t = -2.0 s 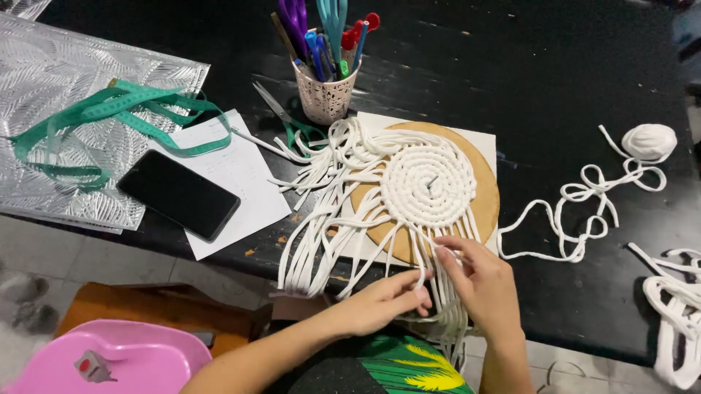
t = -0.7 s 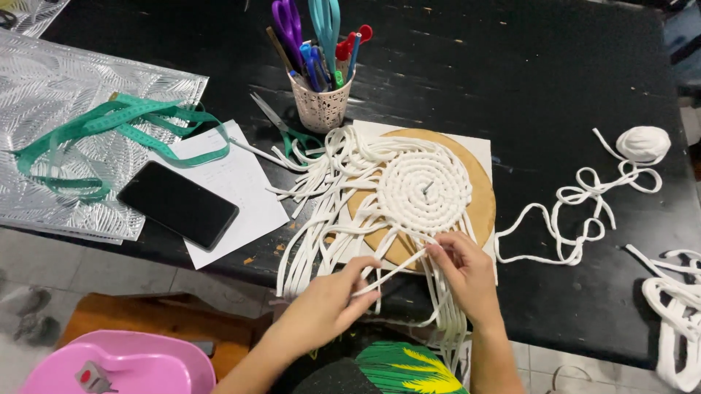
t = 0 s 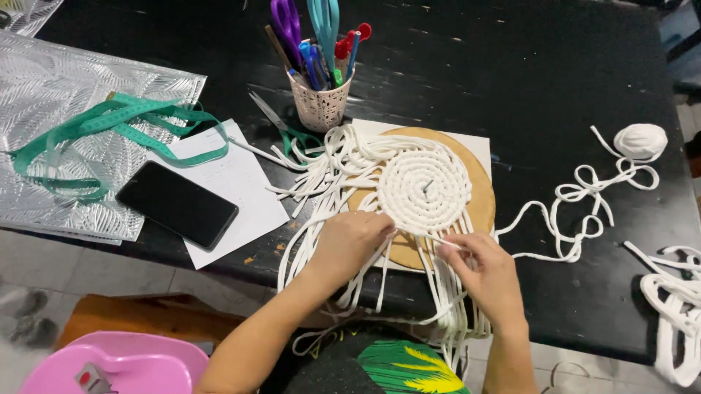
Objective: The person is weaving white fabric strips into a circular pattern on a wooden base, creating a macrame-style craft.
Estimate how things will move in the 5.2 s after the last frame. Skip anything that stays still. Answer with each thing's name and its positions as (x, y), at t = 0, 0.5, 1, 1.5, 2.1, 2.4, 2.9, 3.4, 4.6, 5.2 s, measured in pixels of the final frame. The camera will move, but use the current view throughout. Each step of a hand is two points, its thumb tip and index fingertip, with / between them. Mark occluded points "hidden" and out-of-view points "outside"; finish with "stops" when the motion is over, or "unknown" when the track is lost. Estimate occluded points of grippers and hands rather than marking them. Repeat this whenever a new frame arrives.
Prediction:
left hand: (391, 229)/(380, 232) (398, 236)/(395, 235) (378, 241)/(377, 248) (379, 246)/(384, 243) (417, 235)/(423, 222) (419, 244)/(413, 237) (399, 299)/(385, 299) (418, 246)/(415, 230) (381, 246)/(372, 246) (402, 259)/(395, 248)
right hand: (442, 251)/(442, 243) (419, 244)/(422, 233) (415, 229)/(420, 226) (411, 236)/(420, 232) (426, 242)/(428, 238) (425, 239)/(427, 239) (431, 237)/(431, 238) (421, 236)/(418, 230) (418, 229)/(425, 227) (413, 233)/(414, 218)

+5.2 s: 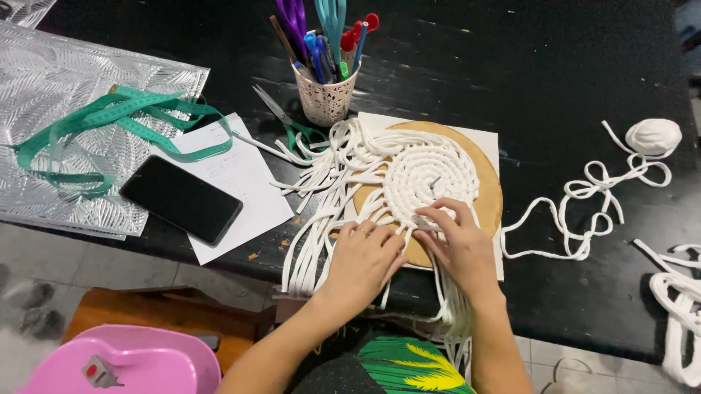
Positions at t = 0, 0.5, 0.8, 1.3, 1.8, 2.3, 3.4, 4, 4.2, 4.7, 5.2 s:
left hand: (406, 256)/(399, 244) (418, 225)/(411, 221) (415, 286)/(420, 258) (446, 300)/(435, 310) (431, 242)/(429, 217) (421, 238)/(421, 229) (405, 234)/(406, 227) (412, 230)/(410, 232) (405, 232)/(402, 238) (371, 262)/(369, 258) (425, 239)/(433, 227)
right hand: (417, 230)/(418, 214) (429, 233)/(435, 230) (428, 267)/(442, 264) (449, 248)/(421, 247) (447, 231)/(447, 219) (431, 247)/(427, 240) (435, 250)/(440, 231) (433, 237)/(432, 231) (428, 234)/(428, 228) (424, 232)/(428, 231) (437, 236)/(447, 226)

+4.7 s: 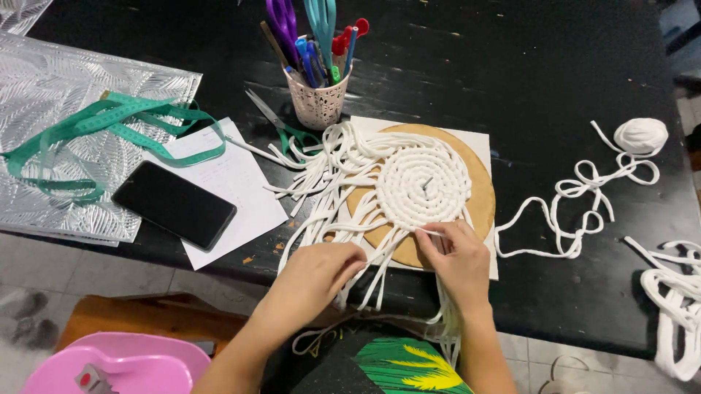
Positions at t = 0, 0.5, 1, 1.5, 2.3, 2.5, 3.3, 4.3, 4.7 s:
left hand: (367, 263)/(366, 258) (421, 239)/(429, 226) (421, 242)/(412, 238) (394, 308)/(373, 309) (403, 230)/(405, 230) (405, 231)/(406, 232) (414, 235)/(411, 228) (446, 279)/(449, 280) (433, 280)/(433, 300)
right hand: (419, 232)/(423, 230) (432, 236)/(442, 225) (429, 241)/(427, 238) (434, 234)/(435, 238) (428, 239)/(427, 231) (425, 238)/(425, 230) (425, 232)/(432, 230) (447, 241)/(434, 240) (448, 243)/(445, 240)

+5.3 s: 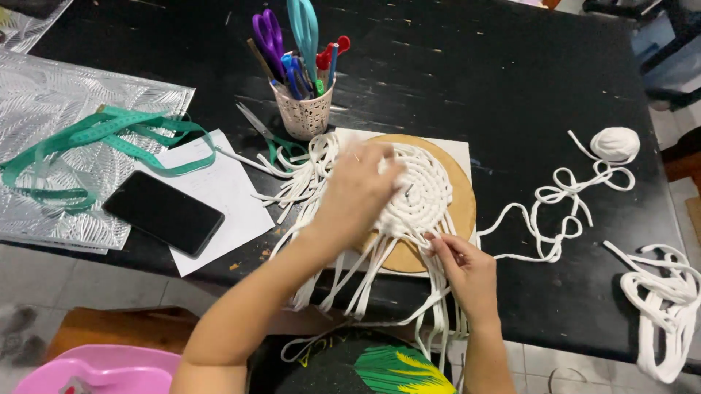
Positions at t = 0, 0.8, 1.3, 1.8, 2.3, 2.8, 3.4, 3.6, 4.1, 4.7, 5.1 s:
left hand: (401, 187)/(400, 171) (414, 258)/(411, 248) (374, 297)/(355, 290) (390, 233)/(382, 242) (392, 240)/(395, 241) (380, 295)/(379, 290) (418, 244)/(415, 238) (415, 236)/(411, 232) (416, 264)/(410, 259) (421, 281)/(403, 261) (385, 243)/(382, 250)
right hand: (432, 241)/(429, 237) (424, 254)/(419, 254) (421, 249)/(420, 256) (423, 253)/(423, 251) (419, 243)/(418, 240) (410, 239)/(418, 239) (425, 248)/(429, 240) (425, 251)/(426, 245) (423, 247)/(421, 251) (419, 246)/(416, 249) (425, 248)/(426, 247)

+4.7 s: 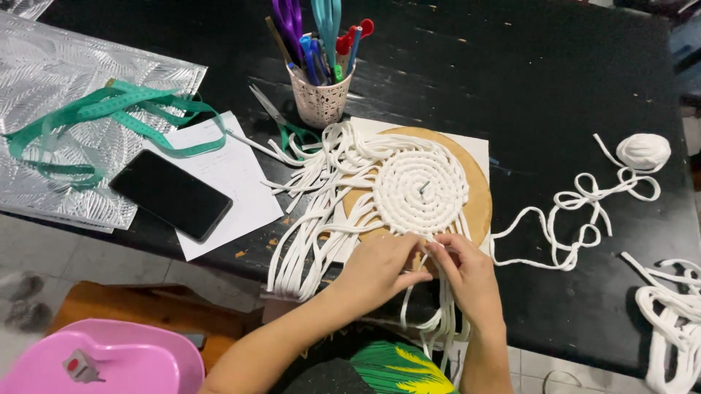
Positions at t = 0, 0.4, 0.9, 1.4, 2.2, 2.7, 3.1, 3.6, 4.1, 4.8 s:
left hand: (430, 281)/(412, 259) (396, 240)/(391, 247) (406, 238)/(401, 242) (416, 254)/(407, 239) (430, 272)/(445, 260) (394, 167)/(387, 162) (433, 244)/(421, 243) (427, 260)/(422, 250) (363, 347)/(337, 344) (413, 237)/(412, 243)
right hand: (431, 246)/(427, 248) (436, 248)/(437, 246) (428, 238)/(431, 234) (425, 238)/(433, 237) (437, 256)/(439, 258) (444, 243)/(434, 245) (443, 244)/(444, 237) (434, 253)/(432, 249) (433, 249)/(429, 251) (439, 255)/(437, 246)

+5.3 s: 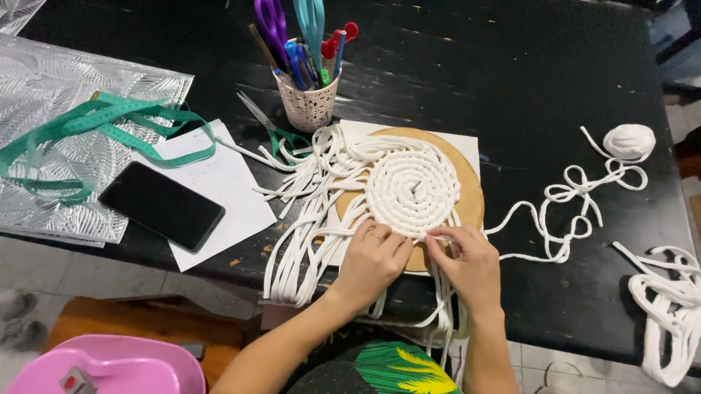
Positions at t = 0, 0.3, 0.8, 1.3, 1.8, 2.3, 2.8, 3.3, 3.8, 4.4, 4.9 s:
left hand: (407, 241)/(406, 245) (402, 266)/(392, 270) (439, 231)/(440, 224) (430, 237)/(426, 234) (437, 240)/(422, 240) (411, 303)/(395, 300) (437, 247)/(426, 241) (405, 238)/(405, 248) (412, 266)/(401, 264) (416, 235)/(408, 233) (443, 289)/(455, 285)
right hand: (427, 240)/(430, 233) (423, 235)/(429, 234) (422, 252)/(450, 227) (435, 249)/(436, 242) (441, 246)/(432, 240) (446, 244)/(439, 241) (436, 247)/(428, 247) (430, 248)/(433, 236) (430, 233)/(436, 232) (432, 272)/(448, 279) (448, 245)/(443, 242)

